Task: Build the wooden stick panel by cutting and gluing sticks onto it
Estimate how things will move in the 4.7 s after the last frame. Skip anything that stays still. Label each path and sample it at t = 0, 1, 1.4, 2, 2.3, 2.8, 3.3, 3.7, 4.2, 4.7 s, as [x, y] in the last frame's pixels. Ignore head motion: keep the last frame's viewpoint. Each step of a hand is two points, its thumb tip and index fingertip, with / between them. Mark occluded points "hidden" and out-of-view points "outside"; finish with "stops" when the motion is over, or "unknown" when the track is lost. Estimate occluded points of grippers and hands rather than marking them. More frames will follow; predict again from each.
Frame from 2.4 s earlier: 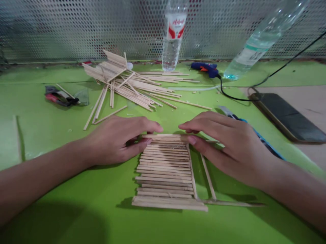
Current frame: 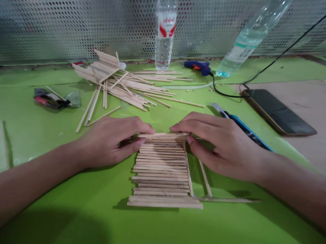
left hand: [141, 138]/[151, 133] [140, 138]/[151, 133] [140, 138]/[150, 133] [140, 138]/[151, 133] [140, 138]/[150, 132] [141, 137]/[150, 133] [140, 137]/[151, 133] [141, 137]/[151, 132] [142, 138]/[149, 134] [142, 139]/[139, 139]
right hand: [191, 137]/[170, 133] [193, 125]/[175, 122] [200, 124]/[176, 122] [202, 121]/[179, 123] [197, 120]/[180, 118] [197, 119]/[182, 118] [201, 121]/[181, 128] [196, 122]/[183, 126] [191, 130]/[179, 129] [184, 133]/[181, 139]

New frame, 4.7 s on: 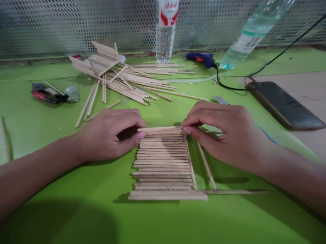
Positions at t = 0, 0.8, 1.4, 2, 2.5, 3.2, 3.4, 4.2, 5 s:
left hand: [143, 134]/[140, 134] [144, 131]/[140, 133] [143, 131]/[139, 134] [145, 134]/[147, 132] unknown
right hand: [187, 127]/[183, 133] [186, 127]/[182, 129] [186, 127]/[182, 130] [183, 131]/[177, 129] stops

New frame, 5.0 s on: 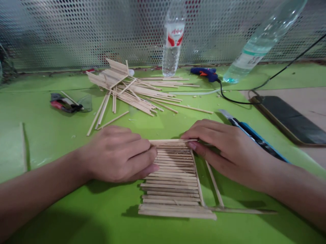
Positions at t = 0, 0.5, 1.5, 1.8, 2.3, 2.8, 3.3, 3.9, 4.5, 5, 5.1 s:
left hand: [156, 164]/[153, 152] [156, 163]/[155, 152] [155, 167]/[155, 155] [156, 167]/[154, 151] [157, 161]/[147, 152] [158, 166]/[155, 151] [157, 165]/[154, 151] [158, 164]/[144, 154] [155, 165]/[154, 152] [155, 163]/[152, 151] [155, 163]/[150, 153]

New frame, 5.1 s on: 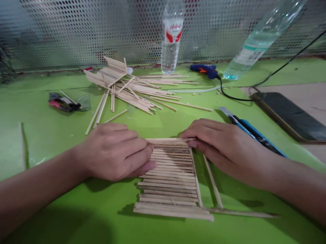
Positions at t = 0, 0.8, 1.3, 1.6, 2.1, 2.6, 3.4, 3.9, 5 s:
wooden stick panel: [169, 176] [171, 177] [168, 175] [168, 175] [168, 174] [167, 172] [167, 173] [164, 171] [164, 173]
left hand: [153, 161]/[148, 151] [152, 144]/[145, 132] [145, 142]/[143, 144] [144, 143]/[142, 144] [147, 142]/[143, 143] [149, 140]/[144, 141] [147, 140]/[144, 141] [144, 139]/[143, 140] [144, 139]/[144, 141]

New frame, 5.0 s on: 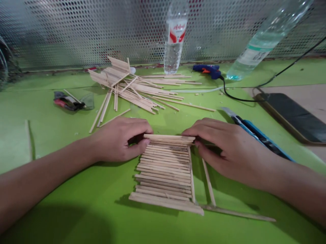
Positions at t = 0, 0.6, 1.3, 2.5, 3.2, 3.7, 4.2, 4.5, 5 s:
right hand: [195, 140]/[182, 139] [191, 141]/[183, 141] [197, 138]/[180, 140] [196, 140]/[182, 134] [193, 140]/[182, 134] [194, 133]/[186, 130] [197, 136]/[191, 126] [195, 136]/[190, 124] [192, 141]/[184, 126]

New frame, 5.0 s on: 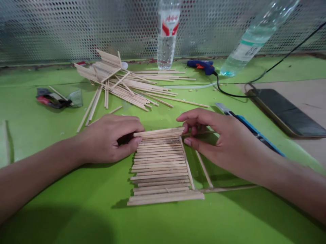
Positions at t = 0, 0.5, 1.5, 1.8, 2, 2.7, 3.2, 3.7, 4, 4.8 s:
right hand: [185, 138]/[177, 122] [187, 138]/[173, 123] [189, 130]/[182, 129] [186, 132]/[182, 134] [187, 133]/[183, 135] [182, 127]/[180, 129] [185, 129]/[184, 131] [181, 134]/[183, 132] [182, 134]/[186, 135] [187, 130]/[180, 130]

